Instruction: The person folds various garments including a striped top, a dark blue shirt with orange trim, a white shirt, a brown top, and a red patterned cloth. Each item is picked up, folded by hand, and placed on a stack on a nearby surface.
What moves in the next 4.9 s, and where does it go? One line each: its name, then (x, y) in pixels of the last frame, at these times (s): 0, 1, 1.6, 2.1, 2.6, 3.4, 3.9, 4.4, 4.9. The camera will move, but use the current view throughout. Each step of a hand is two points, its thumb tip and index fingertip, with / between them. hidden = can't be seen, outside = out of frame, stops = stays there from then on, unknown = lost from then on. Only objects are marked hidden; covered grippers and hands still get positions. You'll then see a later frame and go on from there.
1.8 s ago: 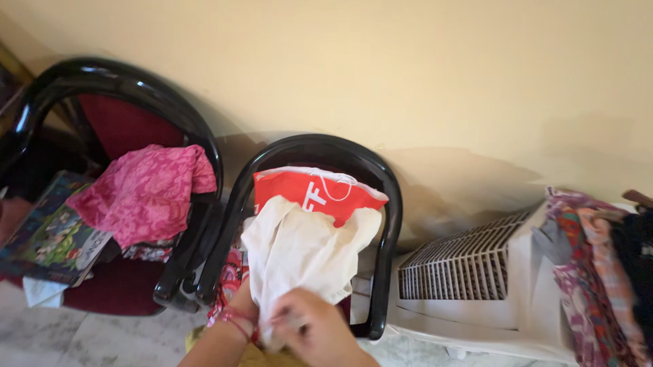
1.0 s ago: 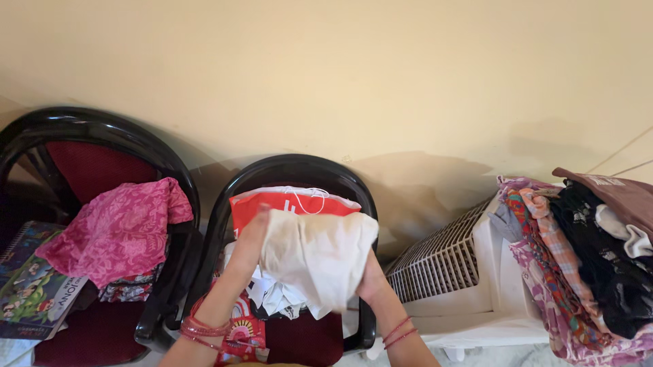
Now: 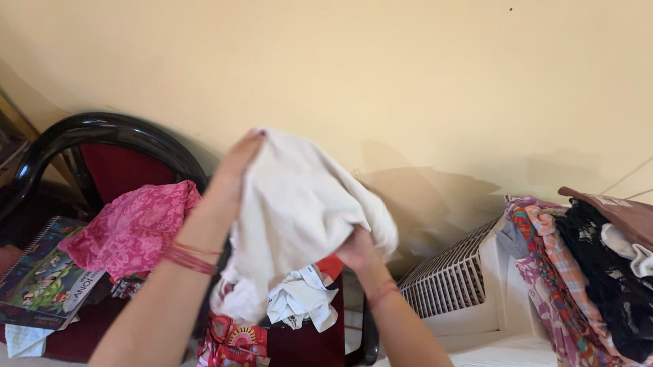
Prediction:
white shorts: (301, 209) (333, 214) (349, 229) (365, 207) (436, 208) outside outside outside hidden
white collared shirt with navy trim: (303, 296) (303, 296) (303, 296) (303, 296) (303, 296) (303, 296) (303, 296) (303, 296) (309, 269)
left hand: (256, 141)/(266, 133) (260, 188)/(265, 165) (283, 143)/(294, 143) (379, 172)/(390, 164) (443, 219)/(432, 164) (609, 301)/(634, 269) outside (556, 278)/(552, 249) (302, 332)/(298, 324)
right hand: (351, 209)/(332, 203) (420, 224)/(421, 198) (428, 180)/(432, 176) (404, 195)/(390, 178) (454, 186)/(447, 156) outside outside (632, 288)/outside (329, 284)/(328, 276)

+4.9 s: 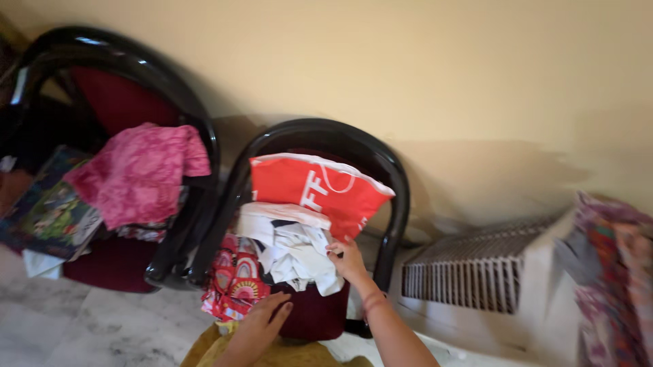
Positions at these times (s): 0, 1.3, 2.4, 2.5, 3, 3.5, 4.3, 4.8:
white collared shirt with navy trim: (298, 255) (185, 288) outside outside outside outside hidden (389, 329)
left hand: (288, 308)/(286, 296) (273, 214)/(267, 187) (327, 199)/(351, 165) (324, 181)/(334, 160) (396, 134)/(421, 121) (378, 156)/(376, 134) (408, 230)/(393, 176) (355, 303)/(372, 278)
right hand: (329, 253)/(329, 244) (317, 198)/(318, 187) (425, 211)/(422, 187) (397, 250)/(403, 207) (394, 220)/(435, 194) (495, 211)/(493, 200) (469, 234)/(476, 200) (383, 266)/(386, 253)

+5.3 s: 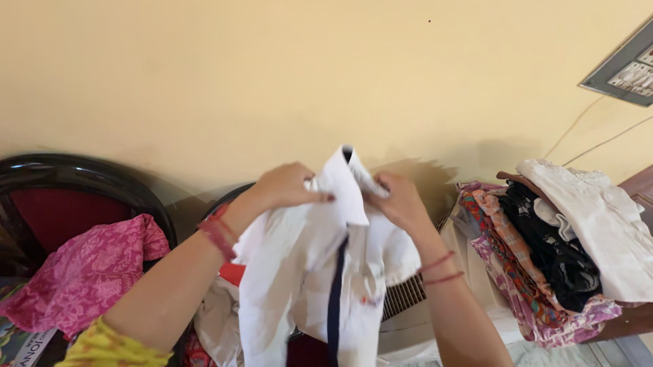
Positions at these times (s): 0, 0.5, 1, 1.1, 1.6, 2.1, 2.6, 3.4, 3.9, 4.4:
white collared shirt with navy trim: (324, 260) (308, 193) (305, 223) (313, 207) (332, 225) (302, 278) (319, 219) (348, 184) (494, 153) outside
left hand: (331, 198)/(314, 190) (343, 156)/(336, 131) (304, 213)/(300, 161) (292, 218)/(291, 182) (261, 184)/(273, 169) (289, 228)/(293, 221) (313, 194)/(300, 194) (322, 175)/(302, 154) (400, 152)/(428, 149) outside
right hand: (365, 196)/(371, 189) (353, 163)/(347, 138) (343, 156)/(347, 142) (354, 152)/(359, 138) (408, 205)/(403, 179) (383, 196)/(349, 208) (373, 227)/(385, 187) (377, 184)/(377, 146) (531, 171)/(583, 132) outside

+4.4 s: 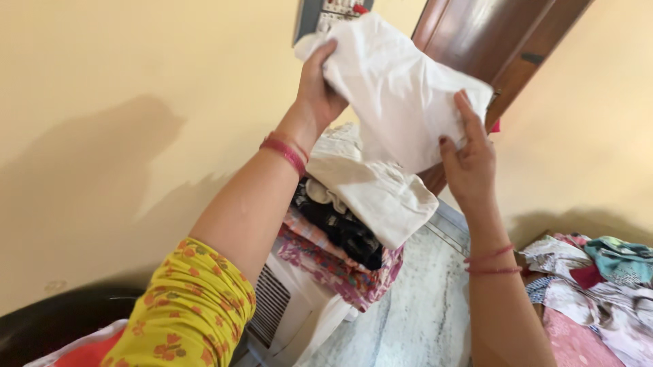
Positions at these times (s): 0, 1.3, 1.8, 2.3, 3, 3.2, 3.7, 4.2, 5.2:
white collared shirt with navy trim: (398, 92) (361, 161) hidden hidden hidden (382, 156) stops
left hand: (331, 40)/(357, 35) (314, 247)/(300, 222) outside outside outside outside outside outside outside
right hand: (442, 143)/(460, 96) (352, 192)/(349, 180) outside outside outside (167, 349)/(147, 357) (246, 338)/(232, 354) (248, 302)/(230, 295) (189, 294)/(191, 281)

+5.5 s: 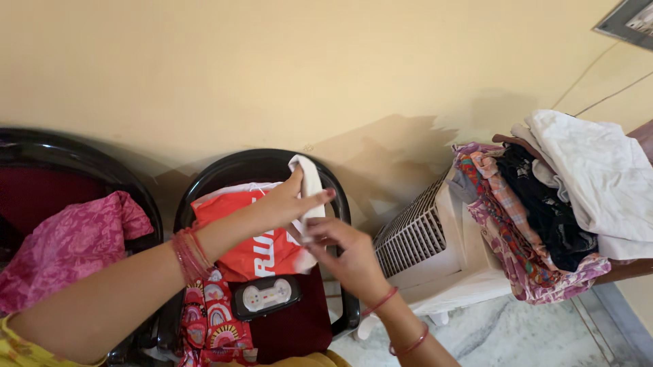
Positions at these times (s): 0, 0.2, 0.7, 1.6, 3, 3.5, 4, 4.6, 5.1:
small off-white garment: (308, 209) (312, 210) (478, 207) hidden hidden hidden hidden hidden hidden
red rainbow-print top: (214, 326) (214, 326) (214, 326) (214, 326) (215, 322) (231, 279) (254, 260) (211, 331) (224, 294)
red rainbow-print pants: hidden hidden hidden hidden hidden hidden (240, 243) (260, 256) (274, 270)
left hand: (321, 202)/(305, 164) (321, 208)/(312, 161) (409, 229)/(426, 213) (283, 250)/(282, 238) (221, 335)/(205, 347) (243, 301)/(236, 293) (222, 280)/(246, 271) (181, 319)/(202, 311) (197, 299)/(214, 297)
right hand: (314, 244)/(316, 232) (311, 249)/(344, 210) (499, 226)/(501, 216) (429, 194)/(455, 178) (240, 314)/(252, 307) (257, 268)/(256, 274) (278, 267)/(275, 264) (247, 313)/(240, 304) (274, 274)/(284, 268)

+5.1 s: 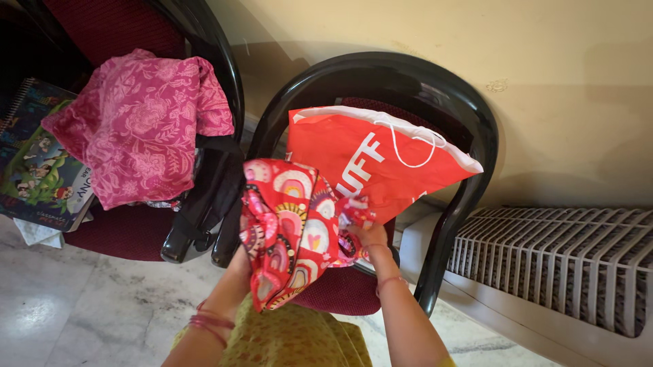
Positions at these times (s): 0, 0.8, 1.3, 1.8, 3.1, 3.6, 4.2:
red rainbow-print top: (288, 229) outside stops
red rainbow-print pants: (352, 226) hidden hidden outside hidden outside (454, 299)
left hand: (259, 230)/(276, 230) outside outside unknown

